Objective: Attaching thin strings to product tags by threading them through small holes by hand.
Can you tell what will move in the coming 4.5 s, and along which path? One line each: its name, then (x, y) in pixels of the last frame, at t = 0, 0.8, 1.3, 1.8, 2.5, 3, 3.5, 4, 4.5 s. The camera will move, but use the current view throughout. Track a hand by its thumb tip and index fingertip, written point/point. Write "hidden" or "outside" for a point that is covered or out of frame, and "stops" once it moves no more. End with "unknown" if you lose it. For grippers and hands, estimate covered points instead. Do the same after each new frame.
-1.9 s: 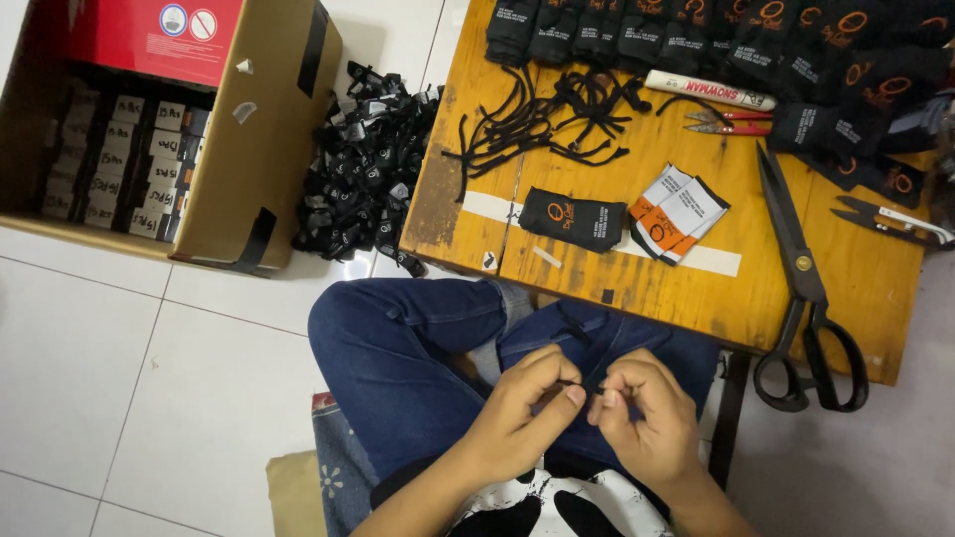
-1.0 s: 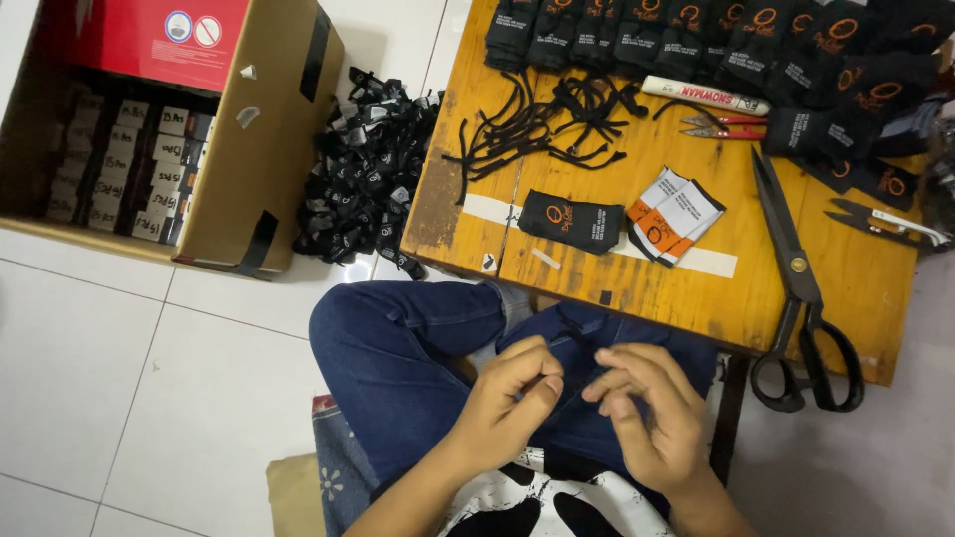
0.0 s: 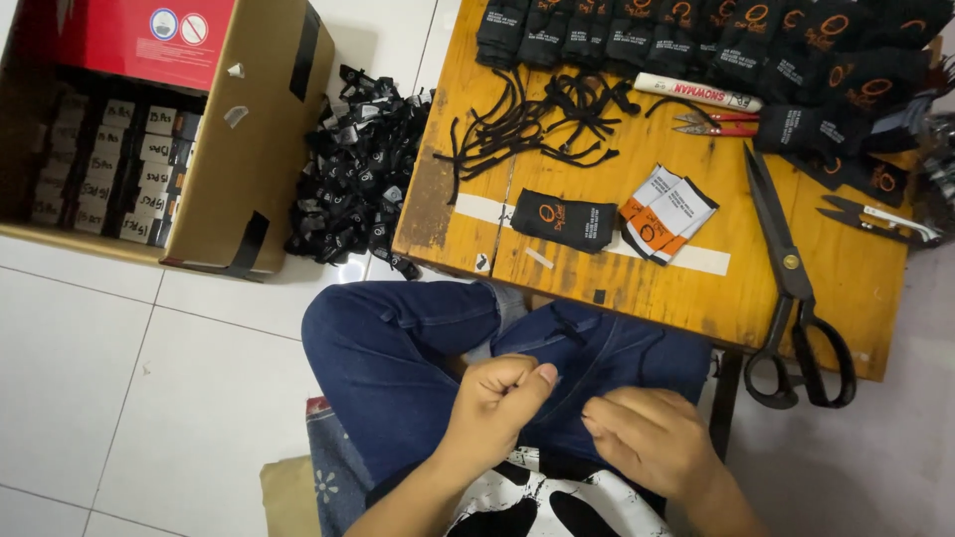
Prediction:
thin black string: (571, 391) (569, 383) (590, 387) (577, 380) (570, 393) (574, 388) (575, 380) (571, 378) (567, 371)
left hand: (548, 373)/(509, 412) (546, 378)/(553, 382) (571, 410)/(572, 411) (564, 378)/(575, 366) (570, 405)/(569, 395) (578, 399)/(575, 389) (573, 391)/(576, 379) (573, 381)/(566, 376) (562, 381)/(570, 372)
right hand: (587, 420)/(591, 414) (599, 398)/(597, 385) (614, 373)/(609, 371) (584, 383)/(586, 394) (590, 400)/(596, 375) (588, 401)/(616, 395) (587, 390)/(593, 384) (581, 382)/(585, 371) (580, 377)/(585, 366)

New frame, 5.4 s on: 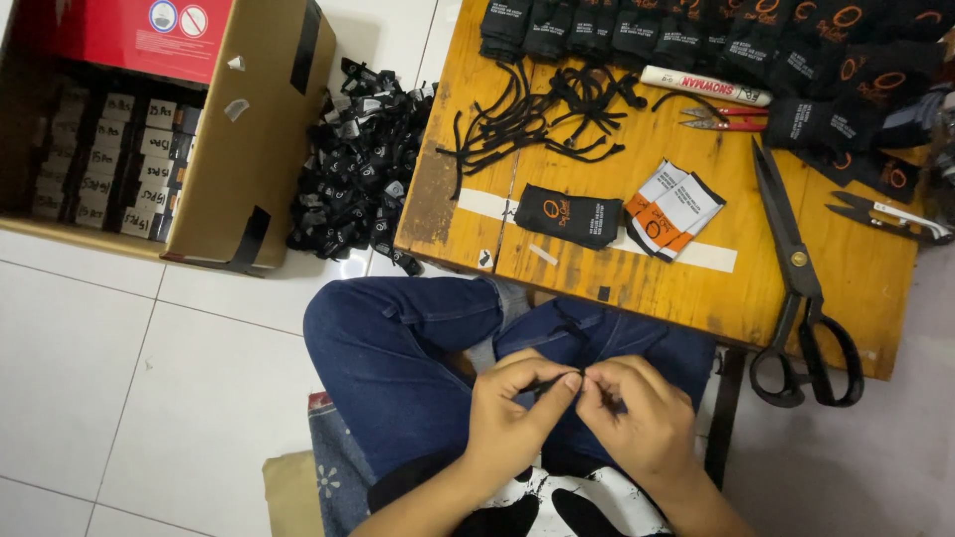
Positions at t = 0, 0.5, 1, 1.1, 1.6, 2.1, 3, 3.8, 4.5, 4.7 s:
thin black string: (577, 374) (572, 374) (568, 375) (570, 378) (571, 376) (553, 357) (560, 408) (582, 377) (578, 372) (570, 370)
left hand: (575, 385)/(578, 383) (558, 379)/(560, 380) (564, 379)/(566, 380) (562, 380)/(565, 377) (553, 377)/(556, 370) (544, 354)/(560, 353) (505, 368)/(522, 405) (571, 393)/(578, 361) (486, 334)/(559, 310) (471, 341)/(540, 306)
right hand: (590, 382)/(596, 377) (605, 406)/(605, 400) (576, 384)/(582, 369) (579, 388)/(585, 382) (595, 388)/(601, 383) (554, 371)/(555, 359) (588, 406)/(597, 439) (628, 380)/(618, 404) (591, 392)/(587, 366) (569, 406)/(602, 365)

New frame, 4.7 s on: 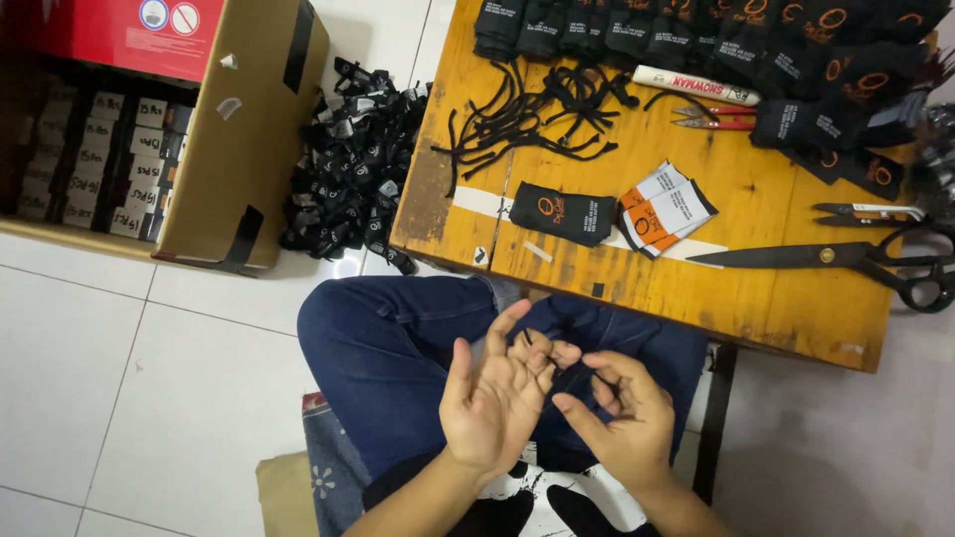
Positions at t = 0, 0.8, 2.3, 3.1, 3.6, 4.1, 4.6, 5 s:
large black tailor scissors: (845, 257) (845, 257) (845, 257) (845, 257) (845, 257) (845, 257) (870, 239) (859, 323)
thin black string: (560, 367) (538, 379) (586, 374) (565, 370) (558, 362) (568, 374) (565, 380) (552, 374)
left hand: (462, 338)/(530, 303) (517, 356)/(518, 365) (561, 393)/(560, 384) (558, 379)/(566, 373) (552, 372)/(558, 360) (564, 382)/(573, 375) (560, 389)/(567, 383) (550, 386)/(553, 384)
right hand: (559, 403)/(591, 361) (555, 415)/(554, 411) (648, 388)/(587, 361) (578, 386)/(589, 344) (654, 366)/(642, 342) (914, 268)/(906, 201) (940, 290)/(907, 203) (889, 384)/(902, 318)

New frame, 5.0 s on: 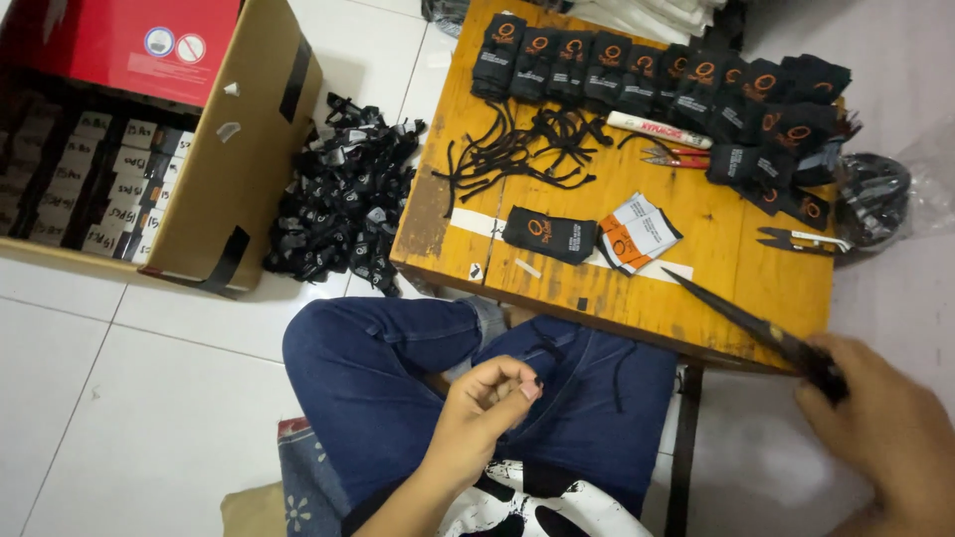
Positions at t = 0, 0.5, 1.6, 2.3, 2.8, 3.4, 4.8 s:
large black tailor scissors: (785, 343) (625, 455) (581, 436) (587, 441) (726, 355) (740, 295) (736, 290)
thin black string: (536, 382) (520, 373) (515, 376) (518, 382) (509, 377) (518, 358) (554, 374)
left hand: (534, 392)/(537, 390) (538, 379)/(535, 373) (533, 378)/(537, 368) (539, 381)/(537, 378) (534, 382)/(534, 374) (493, 338)/(509, 346) (539, 376)/(546, 373)
right hand: (813, 401)/(819, 345) (656, 494)/(601, 435) outside/(581, 422) (566, 532)/(582, 423) (683, 413)/(749, 350) (744, 378)/(750, 318) (621, 362)/(615, 355)

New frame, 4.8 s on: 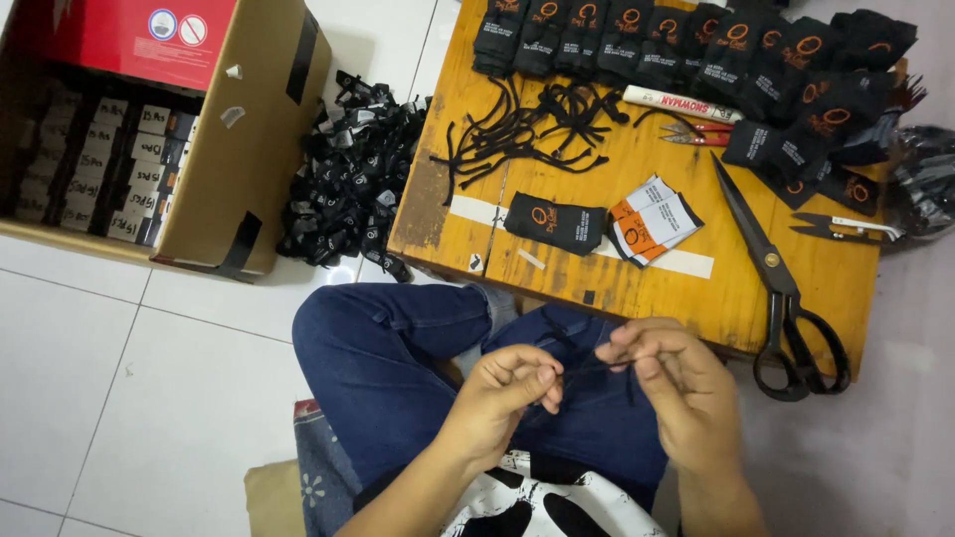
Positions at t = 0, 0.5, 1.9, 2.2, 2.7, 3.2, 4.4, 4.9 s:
thin black string: (567, 373) (557, 357) (581, 382) (564, 372) (573, 388) (570, 389) (566, 379) (561, 377)
left hand: (551, 374)/(559, 371) (537, 355)/(547, 353) (562, 392)/(567, 392) (545, 367)/(560, 363) (569, 397)/(572, 392) (565, 400)/(568, 398) (558, 387)/(559, 377) (550, 383)/(563, 387)
right hand: (641, 363)/(634, 354) (591, 401)/(590, 387) (606, 373)/(611, 367) (581, 384)/(588, 379) (579, 384)/(585, 381) (573, 399)/(591, 373) (571, 383)/(568, 379) (568, 384)/(575, 376)

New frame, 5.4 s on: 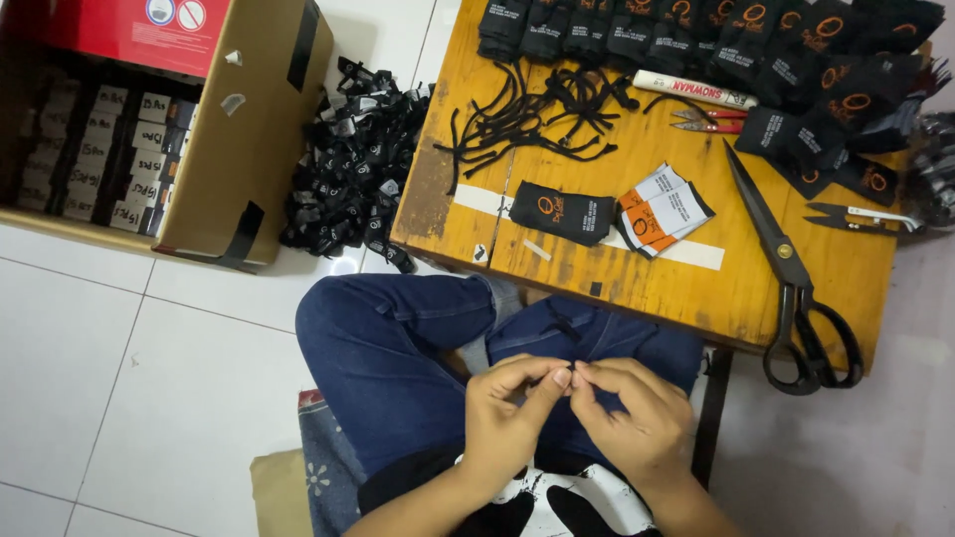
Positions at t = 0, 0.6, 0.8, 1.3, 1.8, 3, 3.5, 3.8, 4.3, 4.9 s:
thin black string: (571, 368) (585, 369) (570, 370) (562, 371) (550, 373) hidden hidden hidden hidden hidden
left hand: (565, 379)/(572, 372) (569, 382)/(572, 380) (562, 378)/(567, 376) (530, 368)/(537, 369) (537, 374)/(542, 374) (524, 281)/(512, 283) (530, 305)/(524, 309) (507, 295)/(504, 307) (483, 117)/(490, 100) (517, 121)/(506, 96)
right hand: (582, 376)/(589, 368) (613, 365)/(618, 358) (595, 390)/(597, 338) (619, 372)/(611, 359) (561, 382)/(559, 367) (559, 327)/(557, 322) (586, 363)/(568, 341) (548, 340)/(535, 329) (473, 393)/(460, 368) (633, 122)/(620, 129)

